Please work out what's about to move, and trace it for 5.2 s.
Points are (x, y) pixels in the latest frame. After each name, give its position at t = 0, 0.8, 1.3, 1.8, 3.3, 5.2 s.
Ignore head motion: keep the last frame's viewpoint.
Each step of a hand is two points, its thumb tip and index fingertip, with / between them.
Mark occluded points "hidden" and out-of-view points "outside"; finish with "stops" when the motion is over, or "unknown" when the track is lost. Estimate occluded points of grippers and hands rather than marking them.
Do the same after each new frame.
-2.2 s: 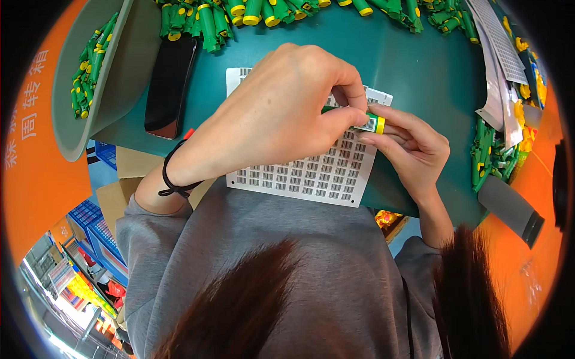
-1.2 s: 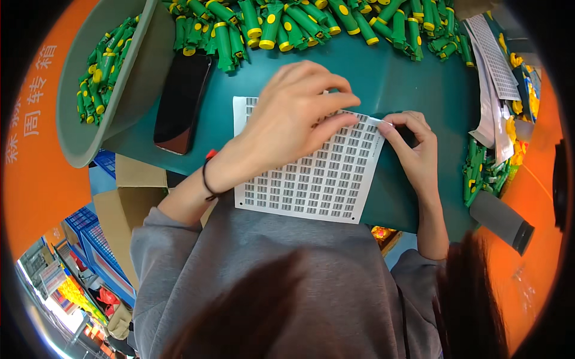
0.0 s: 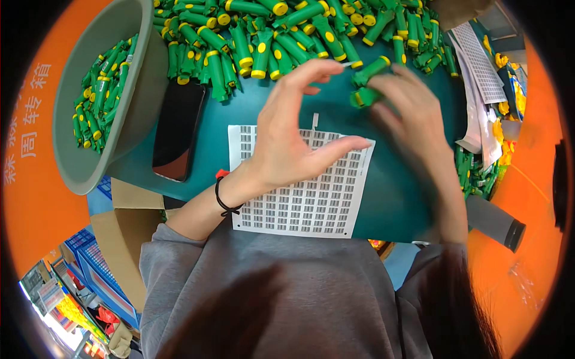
green toy tube with yellow cap: (367, 96) (356, 157) (357, 159) (355, 158) hidden hidden
green toy tube with yellow cap: (372, 71) (380, 100) (380, 100) (380, 100) (390, 118) (370, 159)
small barcode sticker: (348, 64) (374, 162) (373, 163) (370, 162) hidden hidden
small barcode sticker: hidden hidden hidden hidden (320, 114) (379, 159)
left hand: (355, 131)/(341, 73) (361, 159)/(358, 149) (363, 159)/(357, 149) (361, 160)/(353, 151) (321, 146)/(326, 129) (368, 157)/(363, 148)
right hand: (380, 105)/(376, 82) (368, 173)/(377, 141) (368, 174)/(376, 144) (366, 174)/(372, 143) (399, 129)/(398, 110) unknown

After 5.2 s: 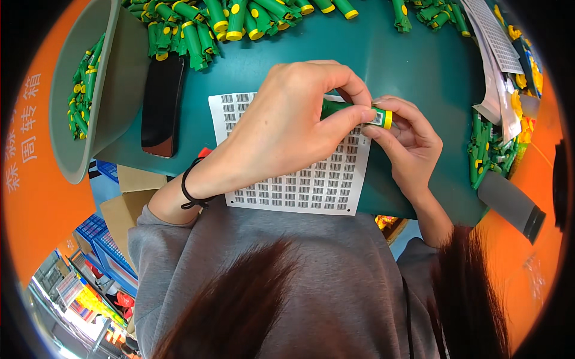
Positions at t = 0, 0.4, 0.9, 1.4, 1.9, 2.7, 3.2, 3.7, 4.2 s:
white barcode sticker sheet: (291, 155) (291, 155) (291, 155) (286, 160) (285, 159) (287, 165) (287, 165) (285, 163) (304, 154)
green toy tube with yellow cap: hidden hidden hidden (352, 106) (324, 120) (327, 122) (335, 126) hidden hidden
small barcode sticker: hidden hidden hidden hidden (304, 96) (346, 126) hidden hidden hidden
left hand: (362, 115)/(356, 104) (371, 123)/(356, 127) (127, 61)/(119, 45) (285, 101)/(283, 95) (288, 96)/(286, 87) (329, 123)/(326, 116) (347, 131)/(337, 111) (120, 68)/(122, 51) (293, 99)/(289, 92)

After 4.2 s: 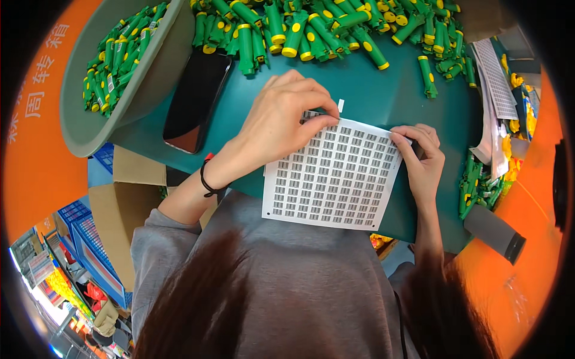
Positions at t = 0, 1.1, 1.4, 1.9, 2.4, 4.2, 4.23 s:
white barcode sticker sheet: (332, 173) (344, 156) stops
green toy tube with yellow cap: (372, 49) (371, 142) (370, 139) (370, 141) (378, 143) hidden hidden
green toy tube with yellow cap: (428, 76) (428, 76) (428, 76) (428, 76) (428, 76) (360, 145) (362, 145)
left hand: (330, 123)/(327, 116) (381, 138)/(376, 131) (384, 144)/(380, 138) (379, 144)/(376, 137) (400, 148)/(385, 157) (366, 146)/(367, 139) (368, 148)/(368, 140)
right hand: (395, 139)/(396, 134) (379, 157)/(388, 130) (381, 159)/(391, 131) (382, 160)/(393, 130) (386, 164)/(396, 132) (375, 161)/(382, 133) (376, 162)/(383, 133)

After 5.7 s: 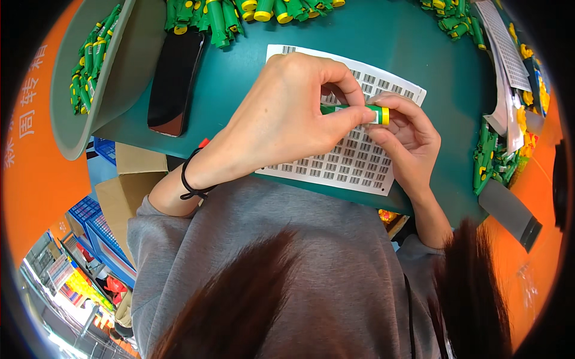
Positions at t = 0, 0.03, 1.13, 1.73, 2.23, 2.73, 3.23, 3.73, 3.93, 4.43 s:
green toy tube with yellow cap: (354, 113) (355, 114) (366, 110) hidden hidden hidden hidden hidden hidden hidden
green toy tube with yellow cap: hidden hidden hidden outside (364, 94) (368, 104) (366, 107) (370, 117) (341, 89) hidden
small barcode sticker: (373, 116) (374, 117) (388, 114) hidden hidden hidden hidden hidden hidden hidden
small barcode sticker: hidden hidden hidden hidden (383, 97) (393, 111) (388, 113) hidden hidden hidden
left hand: (356, 114)/(349, 107) (357, 116)/(350, 108) (367, 123)/(356, 56) (162, 50)/(104, 32) (365, 95)/(362, 84) (381, 107)/(380, 100) (377, 109)/(373, 100) (391, 120)/(388, 119) (345, 77)/(350, 81) (272, 12)/outside
right hand: (369, 132)/(376, 97) (370, 132)/(377, 98) (395, 104)/(395, 88) outside (378, 118)/(388, 85) (381, 128)/(396, 92) (377, 130)/(392, 94) (376, 138)/(405, 85) (377, 123)/(398, 63) unknown

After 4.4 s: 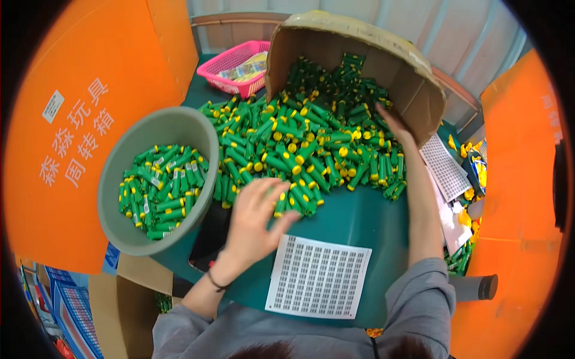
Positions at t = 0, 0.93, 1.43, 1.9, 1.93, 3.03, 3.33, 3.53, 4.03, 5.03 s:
white barcode sticker sheet: (318, 278) (318, 278) (318, 278) (318, 278) (318, 278) (319, 294) stops
green toy tube with yellow cap: hidden hidden hidden hidden hidden (356, 239) (356, 239) (356, 239) (346, 268) (345, 291)
bunch of green toy tubes with yellow caps: (355, 103) (345, 110) (338, 91) (309, 112) (315, 112) hidden hidden hidden hidden hidden
small barcode sticker: hidden hidden hidden hidden hidden hidden hidden hidden (327, 231) (366, 269)
left hand: (289, 214)/(283, 183) (310, 220)/(302, 185) (309, 225)/(300, 188) (305, 227)/(303, 190) (299, 226)/(296, 190) (297, 257)/(300, 249) (287, 262)/(295, 257) (292, 259)/(294, 254) (330, 276)/(318, 237) (340, 298)/(355, 268)
right hand: (382, 105)/(387, 105) (347, 102)/(348, 92) (336, 70)/(344, 72) (319, 86)/(317, 90) (307, 96)/(309, 94) (336, 267)/(334, 256) (333, 268)/(331, 257) (339, 265)/(337, 252) (352, 267)/(364, 246) (356, 251)/(342, 245)

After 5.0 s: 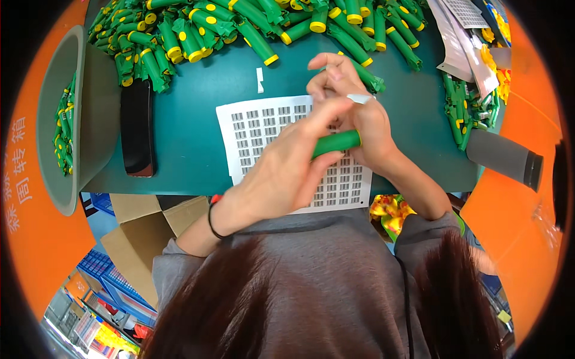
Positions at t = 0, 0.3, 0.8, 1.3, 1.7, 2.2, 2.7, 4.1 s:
green toy tube with yellow cap: (331, 144) (348, 144) (298, 122) (292, 114) (293, 119) (291, 124) (303, 122) hidden
small barcode sticker: (359, 99) (382, 94) (335, 93) (280, 96) (300, 118) (299, 123) hidden hidden
left hand: (328, 156)/(336, 97) (342, 160)/(354, 97) (302, 136)/(267, 55) (243, 101)/(236, 90) (285, 117)/(277, 106) (287, 121)/(278, 113) (311, 124)/(309, 135) (248, 141)/(234, 114)
right hand: (331, 67)/(306, 66) (346, 59)/(306, 60) (367, 75)/(331, 57) (320, 122)/(312, 87) (323, 125)/(316, 88) (321, 135)/(313, 94) (328, 137)/(322, 92) (371, 132)/(373, 110)

